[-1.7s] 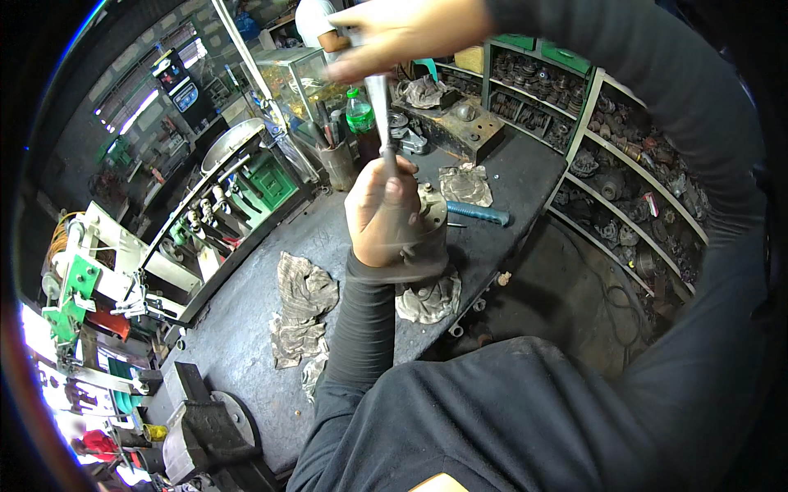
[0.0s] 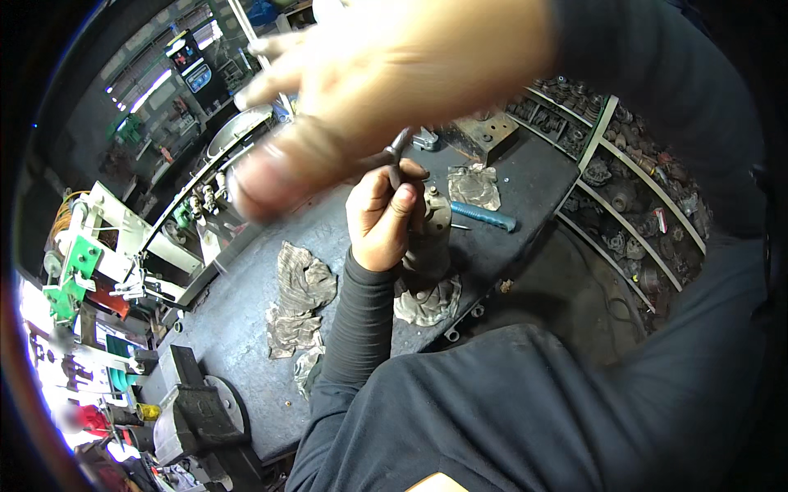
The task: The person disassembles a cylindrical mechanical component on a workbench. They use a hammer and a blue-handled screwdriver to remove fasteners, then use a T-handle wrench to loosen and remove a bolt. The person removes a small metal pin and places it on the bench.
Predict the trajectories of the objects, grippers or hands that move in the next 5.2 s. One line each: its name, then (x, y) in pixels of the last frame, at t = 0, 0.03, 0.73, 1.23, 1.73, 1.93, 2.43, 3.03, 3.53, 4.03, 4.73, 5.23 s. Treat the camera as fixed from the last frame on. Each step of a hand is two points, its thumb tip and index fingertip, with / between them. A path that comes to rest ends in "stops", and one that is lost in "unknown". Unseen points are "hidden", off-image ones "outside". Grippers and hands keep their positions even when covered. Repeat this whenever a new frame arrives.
Y-shaped three-way socket wrench: (393, 156) (390, 155) (345, 137) (279, 303) (303, 312) stops
left hand: (406, 188)/(418, 175) (405, 187)/(415, 173) (359, 159)/(359, 148) (281, 309)/(277, 311) (297, 292)/(279, 286) (384, 247)/(376, 222) (404, 225)/(382, 241) (396, 232)/(382, 239) (402, 230)/(378, 239) (393, 238)/(377, 244) (395, 250)/(372, 238) (370, 189)/(352, 189)
right hand: (414, 136)/(313, 140) (422, 141)/(321, 140) (467, 143)/(447, 123) (423, 206)/(423, 186) (428, 201)/(412, 192) (426, 202)/(423, 182) (427, 192)/(427, 170) (429, 183)/(426, 177) (424, 184)/(424, 182) (425, 191)/(419, 185) (428, 197)/(406, 200) (434, 195)/(414, 200)

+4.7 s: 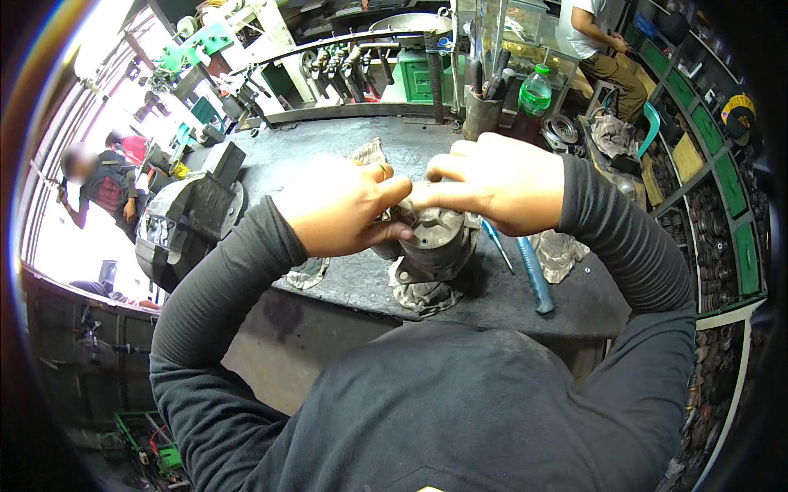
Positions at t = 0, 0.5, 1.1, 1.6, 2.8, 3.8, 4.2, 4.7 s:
Y-shaped three-way socket wrench: (320, 201) (320, 201) (320, 201) (320, 201) (320, 201) (299, 144) (330, 154) (532, 293)
long thin through-bolt: hidden (386, 187) (407, 178) (336, 83) (417, 199) (372, 193) stops
long thin through-bolt: hidden hidden (445, 201) (408, 173) (434, 190) (409, 201) stops
left hand: (392, 223)/(384, 197) (376, 155)/(352, 142) (401, 190)/(404, 172) (371, 46)/(379, 36) (343, 240)/(343, 234) (290, 181)/(287, 176) (307, 192)/(298, 185) (376, 248)/(374, 191)
right hand: (466, 211)/(440, 193) (468, 213)/(438, 200) (475, 212)/(455, 180) (507, 199)/(482, 176) (458, 170)/(457, 166) (362, 162)/(349, 121) (358, 272)/(353, 259) (443, 249)/(497, 176)

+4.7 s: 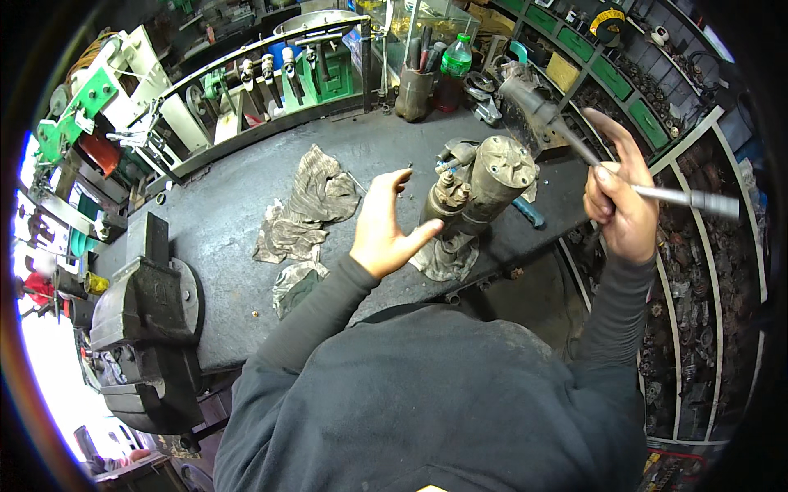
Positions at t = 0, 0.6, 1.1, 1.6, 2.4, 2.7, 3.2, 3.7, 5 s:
Y-shaped three-way socket wrench: (609, 180) (494, 89) (486, 120) (489, 106) (502, 97) (491, 103) (463, 143) (489, 102) (481, 128)
cylindrical starter motor: (486, 191) (491, 185) (483, 194) (485, 186) (488, 181) (492, 184) (467, 204) (490, 185) (483, 192)
left hand: (438, 226)/(409, 173) (475, 215)/(450, 176) (473, 213)/(448, 175) (492, 205)/(446, 144) (482, 206)/(436, 148) (480, 207)/(446, 156) (477, 199)/(445, 153) (473, 200)/(448, 155) (471, 217)/(450, 166)
right hand: (599, 163)/(585, 117) (490, 123)/(476, 123) (462, 122)/(457, 113) (440, 85)/(446, 69) (492, 79)/(462, 27) (465, 74)/(460, 46) (449, 90)/(468, 65) (408, 24)/(405, 16) (409, 55)/(404, 53)

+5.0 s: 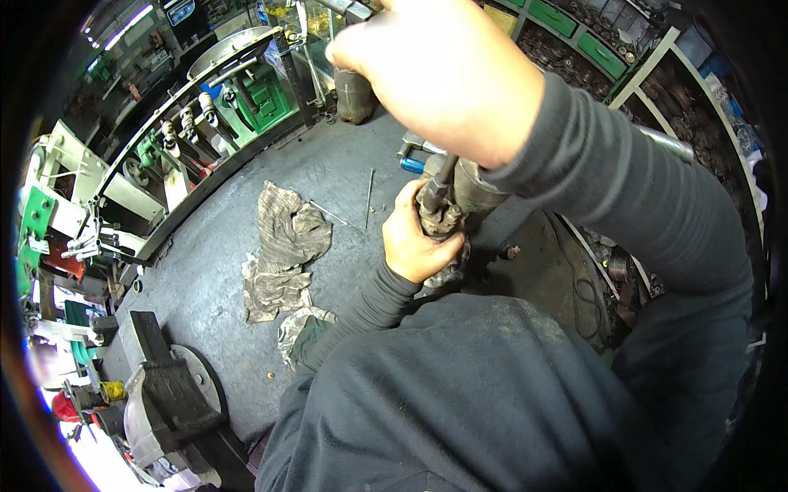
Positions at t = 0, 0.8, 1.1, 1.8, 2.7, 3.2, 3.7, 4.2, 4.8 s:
Y-shaped three-way socket wrench: (456, 145) (262, 150) (409, 104) (397, 115) (305, 65) (447, 72) (493, 78) (488, 111) (541, 107)
cylindrical starter motor: (465, 197) (444, 204) (452, 200) (451, 201) (439, 200) (449, 174) (473, 205) (473, 195) (477, 217)
left hand: (457, 223)/(421, 176) (579, 142)/(564, 113) (556, 154)/(534, 134) (541, 161)/(525, 140) (541, 158)/(532, 141) (558, 183)/(559, 168) (446, 255)/(441, 234) (430, 173)/(419, 144) (455, 109)/(462, 105)
right hand: (340, 77)/(331, 74) (377, 76)/(342, 46) (425, 95)/(379, 55) (428, 106)/(362, 51) (412, 127)/(349, 85) (496, 184)/(513, 148) (472, 11)/(445, 13) (405, 128)/(376, 103) outside/(379, 9)

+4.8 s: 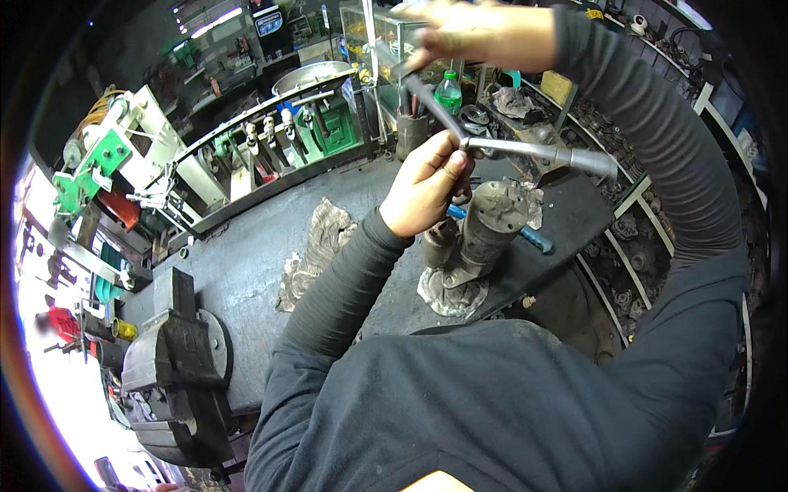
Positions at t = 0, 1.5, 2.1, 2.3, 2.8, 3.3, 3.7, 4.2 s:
Y-shaped three-way socket wrench: (465, 143) (326, 269) stops
left hand: (466, 157)/(475, 155) (295, 251)/(291, 241) unknown
right hand: (407, 48)/(411, 77) (434, 225)/(433, 207) (441, 229)/(435, 202) (434, 224)/(433, 207) (435, 224)/(430, 207) (441, 219)/(434, 206) (445, 215)/(435, 213) (447, 212)/(430, 215)

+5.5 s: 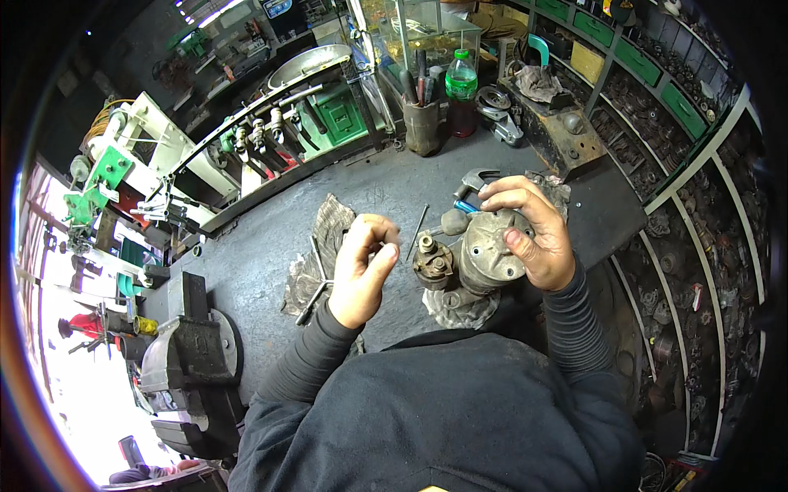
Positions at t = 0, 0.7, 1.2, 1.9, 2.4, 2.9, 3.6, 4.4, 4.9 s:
left hand: (394, 250)/(405, 234) (380, 280)/(394, 234) (401, 332)/(406, 316) (407, 238)/(400, 220) (357, 279)/(356, 267) (358, 299)/(356, 289) (406, 246)/(409, 232) (409, 246)/(408, 240) (403, 235)/(398, 186)
right hand: (502, 237)/(487, 209) (532, 234)/(511, 195) (586, 243)/(574, 222) (543, 214)/(535, 198) (448, 245)/(440, 240) (452, 250)/(442, 238) (447, 238)/(422, 232) (453, 217)/(431, 202) (413, 241)/(392, 225)

